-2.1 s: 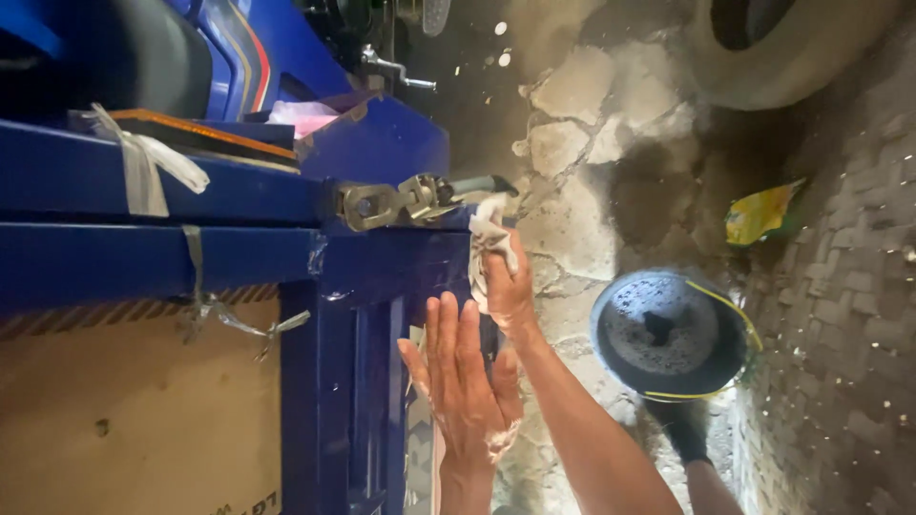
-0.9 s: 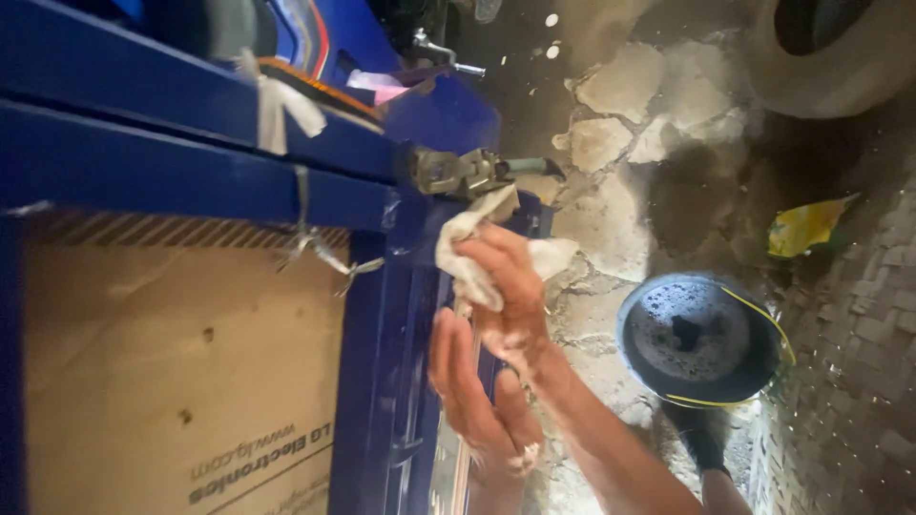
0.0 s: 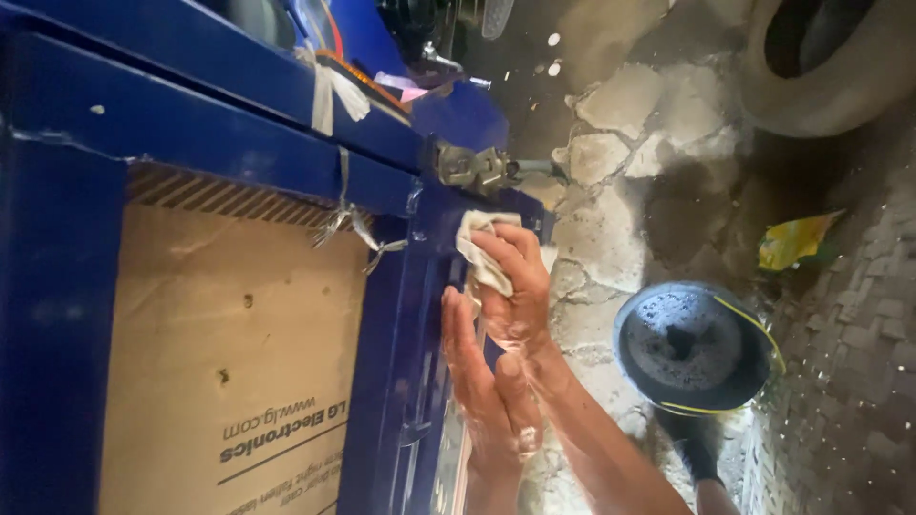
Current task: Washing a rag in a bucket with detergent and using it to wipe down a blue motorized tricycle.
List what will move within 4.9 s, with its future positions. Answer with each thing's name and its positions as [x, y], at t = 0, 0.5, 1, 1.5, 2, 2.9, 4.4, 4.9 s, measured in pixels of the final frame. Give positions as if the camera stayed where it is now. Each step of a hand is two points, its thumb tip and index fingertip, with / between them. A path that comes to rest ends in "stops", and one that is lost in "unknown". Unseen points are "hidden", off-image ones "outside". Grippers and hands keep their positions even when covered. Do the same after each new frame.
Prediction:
off-white cloth rag: [484, 246] [489, 251] [475, 252] [477, 249] [485, 271] [497, 328] [445, 313] [456, 285]
left hand: [509, 356]/[458, 301] [520, 351]/[478, 302] [496, 358]/[463, 301] [474, 354]/[448, 306] [483, 350]/[462, 312] [455, 349]/[486, 307] [464, 359]/[472, 329] [500, 354]/[465, 337]
right hand: [478, 268]/[475, 236] [489, 281]/[488, 241] [479, 281]/[470, 245] [469, 281]/[464, 254] [463, 270]/[475, 254] [451, 303]/[476, 294] [461, 328]/[487, 358] [435, 360]/[461, 366]

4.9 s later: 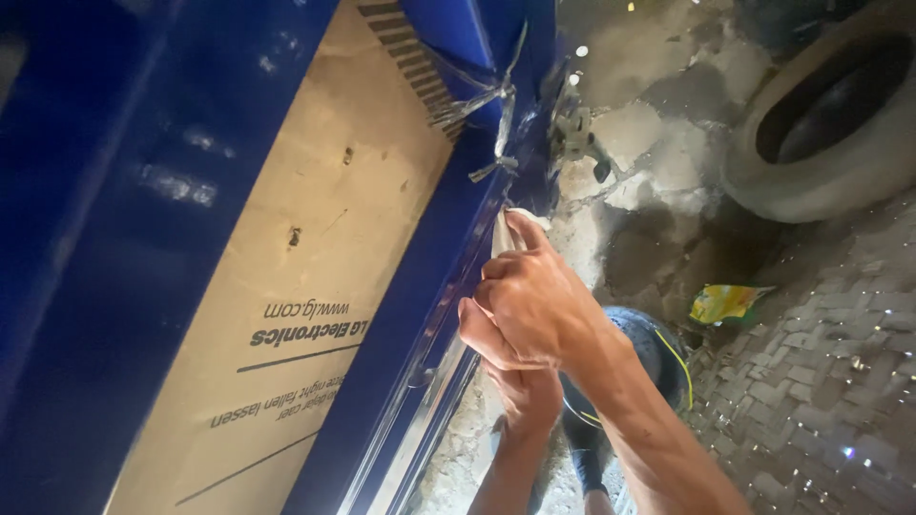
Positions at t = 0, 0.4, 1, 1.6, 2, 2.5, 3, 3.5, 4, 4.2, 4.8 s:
off-white cloth rag: [510, 237] [504, 265] [508, 274] [508, 277] [529, 275] [499, 283] [501, 271] [512, 265] [502, 260] [490, 258] [490, 253]
left hand: [530, 324]/[485, 299] [518, 322]/[524, 303] [514, 310]/[514, 285] [511, 300]/[517, 294] [517, 296]/[511, 296] [463, 324]/[519, 326] [434, 338]/[508, 329] [473, 336]/[520, 315] [484, 322]/[518, 308] [531, 301]/[527, 303] [521, 297]/[520, 301]
right hand: [475, 309]/[497, 324] [514, 313]/[516, 335] [510, 237]/[526, 211] [505, 239]/[522, 236] [543, 232]/[549, 237] [498, 268]/[485, 258] [497, 276]/[506, 239] [508, 270]/[508, 249] [505, 267]/[505, 250] [503, 270]/[501, 249] [501, 260]/[500, 247]

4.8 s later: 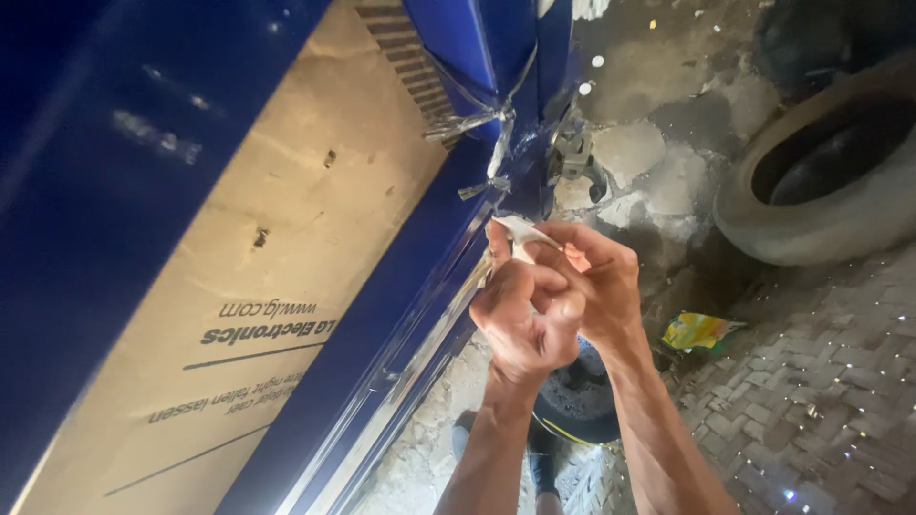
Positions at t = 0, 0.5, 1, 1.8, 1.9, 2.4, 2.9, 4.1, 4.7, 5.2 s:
off-white cloth rag: [524, 239] [533, 267] [540, 260] [554, 265] [551, 270] [523, 258] [520, 246] [547, 258] [559, 290] [548, 292]
left hand: [568, 283]/[556, 290] [450, 270]/[520, 288] [474, 259]/[523, 288] [531, 321]/[568, 335] [521, 312]/[554, 325] [524, 283]/[515, 271] [521, 274]/[512, 267] [522, 286]/[514, 268] [525, 286]/[522, 265] [528, 290]/[533, 267]
right hand: [535, 248]/[534, 235] [533, 243]/[527, 231] [545, 236]/[540, 228] [560, 252]/[561, 242] [555, 259]/[553, 249] [534, 252]/[527, 242] [533, 209]/[545, 213] [629, 242]/[602, 239] [663, 233]/[631, 248] [556, 239]/[570, 207]

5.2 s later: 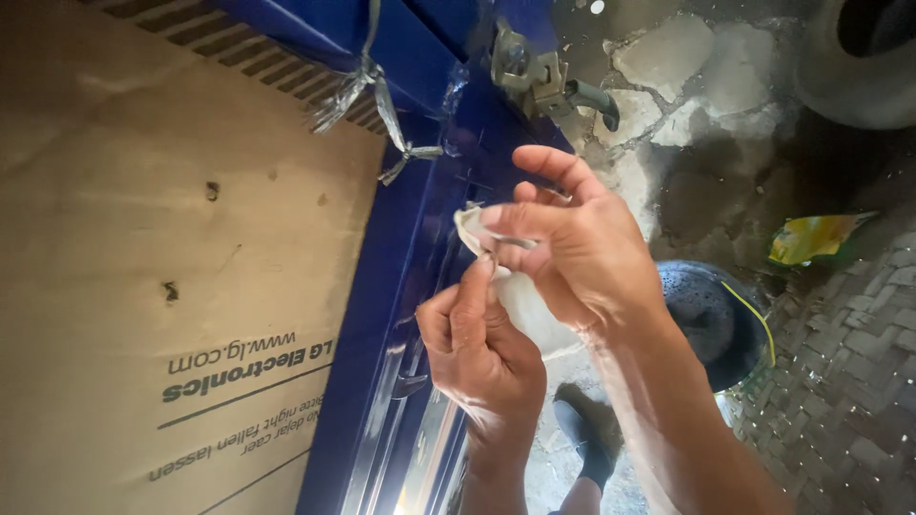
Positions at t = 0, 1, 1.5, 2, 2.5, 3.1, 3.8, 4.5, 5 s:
off-white cloth rag: [512, 283] [491, 259] [460, 236] [480, 232] [497, 226] [469, 251] [458, 278] [479, 256] [505, 236]
left hand: [483, 289]/[476, 258] [468, 286]/[447, 255] [451, 278]/[481, 278] [465, 275]/[465, 267] [481, 281]/[480, 275] [459, 298]/[475, 308] [468, 283]/[455, 271] [457, 273]/[431, 259] [477, 295]/[469, 239]
right hand: [504, 209]/[524, 155] [510, 219]/[521, 157] [523, 195]/[533, 186] [601, 220]/[563, 226] [651, 219]/[592, 239] [543, 253]/[535, 305] [461, 261]/[465, 237] [503, 344]/[526, 346] [473, 351]/[482, 321]

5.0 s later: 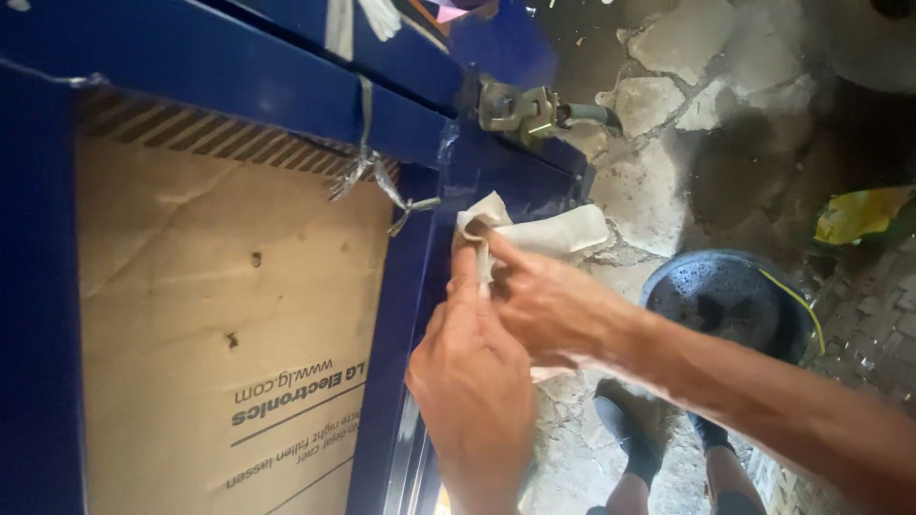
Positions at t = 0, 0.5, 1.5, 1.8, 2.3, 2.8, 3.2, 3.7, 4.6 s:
off-white cloth rag: [504, 236] [513, 242] [522, 272] [508, 299] [470, 267] [446, 344] [467, 216] [469, 238] [508, 285]
left hand: [474, 298]/[464, 244] [467, 294]/[458, 257] [467, 337]/[462, 306] [461, 330]/[457, 302] [487, 347]/[450, 311] [499, 411]/[497, 370] [501, 349]/[531, 326] [564, 361]/[531, 341] [508, 363]/[517, 339]
right hand: [486, 351]/[494, 320] [492, 343]/[490, 314] [514, 372]/[520, 368] [527, 326]/[530, 298] [469, 258]/[467, 246] [435, 342]/[451, 339] [480, 228]/[486, 205] [466, 256]/[470, 228] [522, 296]/[496, 283]

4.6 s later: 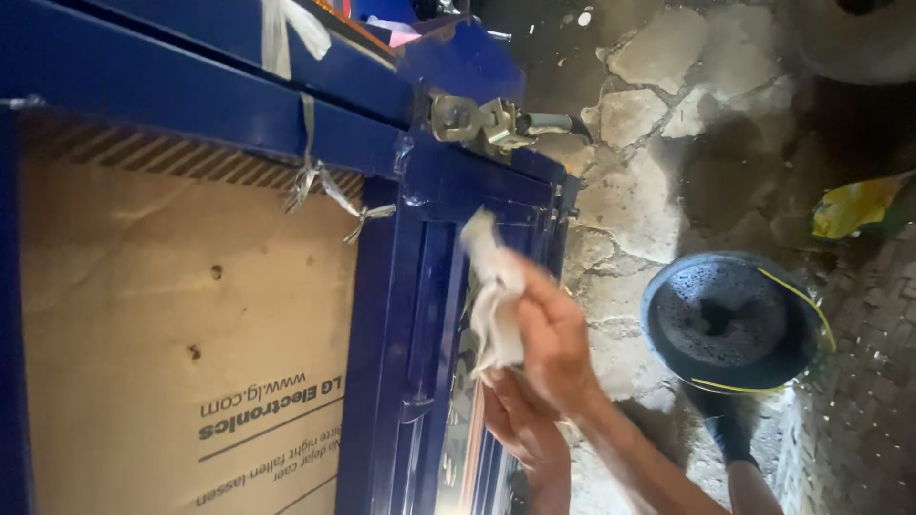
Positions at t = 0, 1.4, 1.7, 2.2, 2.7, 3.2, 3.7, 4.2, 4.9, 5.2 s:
off-white cloth rag: [495, 298] [495, 191] [529, 186] [535, 166] [523, 190] [499, 252] [524, 270] [534, 272] [529, 276] [521, 277]
left hand: [498, 377]/[507, 352] [512, 321]/[522, 301] [529, 304]/[527, 295] [535, 269]/[525, 258] [528, 287]/[519, 281] [514, 327]/[508, 311] [526, 305]/[522, 290] [538, 297]/[531, 281] stops
right hand: [508, 308]/[482, 296] [501, 227]/[523, 162] [532, 191]/[552, 153] [533, 157]/[551, 123] [527, 184]/[544, 148] [510, 243]/[503, 217] [518, 214]/[520, 198] [520, 218]/[529, 200] [513, 216]/[525, 212] [507, 222]/[519, 216]

